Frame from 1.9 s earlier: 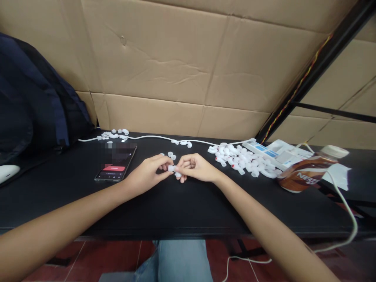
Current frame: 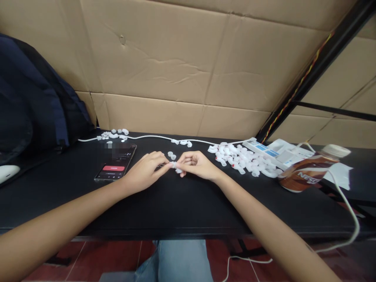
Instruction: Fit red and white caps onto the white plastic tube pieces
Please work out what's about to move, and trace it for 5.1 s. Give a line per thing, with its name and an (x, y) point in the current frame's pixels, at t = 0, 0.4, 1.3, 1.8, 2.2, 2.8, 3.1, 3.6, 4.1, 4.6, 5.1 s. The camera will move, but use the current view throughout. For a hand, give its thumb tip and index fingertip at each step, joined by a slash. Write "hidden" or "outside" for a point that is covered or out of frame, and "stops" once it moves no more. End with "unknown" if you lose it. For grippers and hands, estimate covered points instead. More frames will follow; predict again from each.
white plastic tube piece: (176, 167) (175, 168) (177, 168) (227, 144) hidden hidden hidden hidden hidden hidden hidden
translucent white cap: (173, 157) (173, 157) (173, 157) (173, 157) (173, 157) (173, 157) (173, 157) (173, 157) (179, 178) stops
white plastic tube piece: (175, 141) (175, 141) (175, 141) (175, 141) (175, 141) (173, 140) (174, 145) (179, 150) stops
left hand: (172, 166)/(171, 165) (172, 168)/(172, 167) (171, 170)/(173, 165) (167, 171)/(168, 164) (168, 171)/(168, 165) (168, 172)/(168, 166) (168, 171)/(168, 165) (173, 168)/(177, 163) (176, 185)/(181, 187) (170, 173)/(178, 169) (170, 174)/(175, 166)
right hand: (177, 167)/(177, 167) (177, 168)/(176, 168) (178, 164)/(178, 168) (225, 143)/(227, 140) (219, 143)/(221, 144) (174, 146)/(172, 138) (178, 152)/(172, 144) (192, 148)/(185, 144) (191, 150)/(186, 148) (191, 151)/(187, 149) (193, 170)/(194, 166)

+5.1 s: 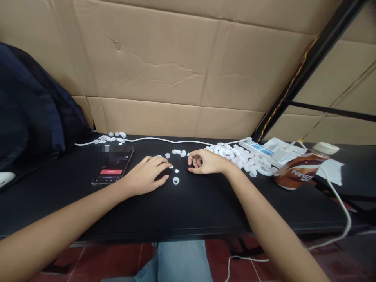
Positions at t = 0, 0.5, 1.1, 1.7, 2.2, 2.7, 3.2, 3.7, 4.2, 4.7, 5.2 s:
small red disc: (189, 170) (184, 171) (171, 175) (172, 177) (170, 178) (169, 178) stops
small white disc: (171, 167) (171, 167) (171, 167) (171, 167) (171, 167) (171, 167) (171, 166) (174, 174) (175, 181) (175, 181) hidden
left hand: (168, 175)/(173, 168) (167, 175)/(172, 168) (168, 178)/(172, 176) (171, 179)/(172, 180) (175, 182)/(176, 183) (167, 179)/(170, 180) (166, 171)/(172, 170) (173, 177)/(175, 177) (162, 167)/(165, 168) (163, 170)/(163, 170) (174, 183)/(178, 181)
right hand: (191, 172)/(191, 167) (186, 176)/(185, 173) (175, 169)/(174, 169) (177, 163)/(177, 166) (178, 162)/(178, 165) (180, 160)/(180, 162) stops

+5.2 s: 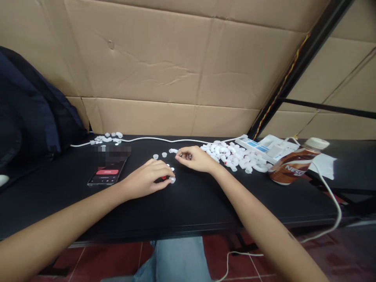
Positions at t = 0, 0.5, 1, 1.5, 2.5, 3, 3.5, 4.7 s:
translucent white cap: (172, 179) (173, 180) (172, 180) (171, 178) (167, 167) (166, 166) (169, 164) (166, 165)
white plastic tube piece: hidden hidden (180, 152) (179, 155) (172, 167) stops
left hand: (171, 181)/(175, 180) (170, 183)/(173, 182) (171, 183)/(173, 183) (170, 182)/(173, 179) (168, 172)/(170, 167) (169, 170)/(167, 165) (166, 167)/(171, 165) (166, 168)/(166, 166)
right hand: (178, 158)/(177, 160) (181, 156)/(180, 157) (189, 153)/(189, 153) (181, 159)/(180, 155) (174, 170)/(169, 164) (172, 170)/(171, 165) stops

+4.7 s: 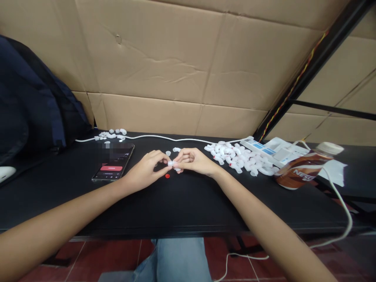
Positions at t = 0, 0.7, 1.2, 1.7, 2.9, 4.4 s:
translucent white cap: hidden hidden hidden hidden (171, 163) (177, 176)
white plastic tube piece: (176, 168) (176, 166) (177, 168) (177, 170) (218, 145) hidden
left hand: (170, 167)/(170, 165) (171, 165)/(171, 162) (172, 168)/(172, 162) (171, 170)/(174, 167) (166, 170)/(175, 167) (167, 177)/(171, 177)
right hand: (176, 167)/(175, 164) (176, 166)/(174, 163) (175, 166)/(175, 163) (177, 167)/(176, 166) (219, 146)/(221, 146) (201, 147)/(206, 150)

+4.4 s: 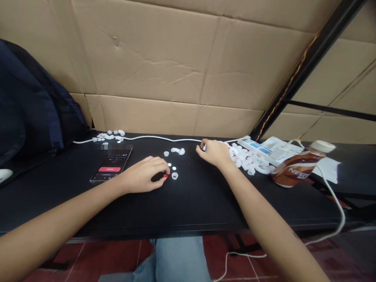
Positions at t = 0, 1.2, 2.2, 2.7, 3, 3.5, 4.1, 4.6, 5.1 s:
translucent white cap: (175, 176) (175, 176) (175, 176) (175, 176) (175, 176) (175, 176) (175, 175) (171, 175) (166, 166)
white plastic tube piece: (182, 151) (182, 151) (182, 151) (182, 151) (182, 151) (182, 151) (182, 151) (184, 154) (186, 158)
small white disc: (169, 164) (169, 164) (169, 165) (172, 169) (175, 176) (175, 176) (175, 175) (171, 175) (166, 166)
left hand: (165, 177)/(169, 177) (168, 179)/(170, 180) (167, 172)/(171, 171) (171, 173)/(173, 174) (170, 173)/(174, 173) (164, 173)/(166, 174) (172, 179)/(176, 178) (170, 177)/(173, 177) (166, 170)/(170, 165)
right hand: (199, 147)/(204, 150) (195, 148)/(199, 152) (194, 148)/(198, 152) (194, 149)/(198, 152) (194, 149)/(198, 152) (193, 149)/(198, 152) (192, 150)/(197, 152) (184, 156)/(180, 154) (187, 161)/(182, 158)

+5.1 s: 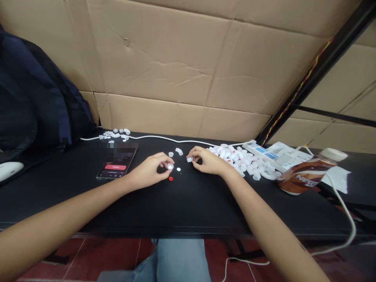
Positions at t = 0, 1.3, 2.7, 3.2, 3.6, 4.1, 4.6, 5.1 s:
translucent white cap: (170, 166) (170, 165) (172, 164) (172, 163) (172, 164) (171, 164) (173, 165) (183, 162)
white plastic tube piece: (190, 159) (176, 166) (177, 169) (176, 165) (176, 167) (177, 167) (178, 169) (187, 166)
right hand: (191, 163)/(186, 159) (176, 169)/(175, 168) (176, 168)/(177, 164) (177, 167)/(177, 163) (177, 166)/(176, 163) (177, 167)/(175, 164) (176, 167)/(177, 165) (184, 162)/(188, 161)

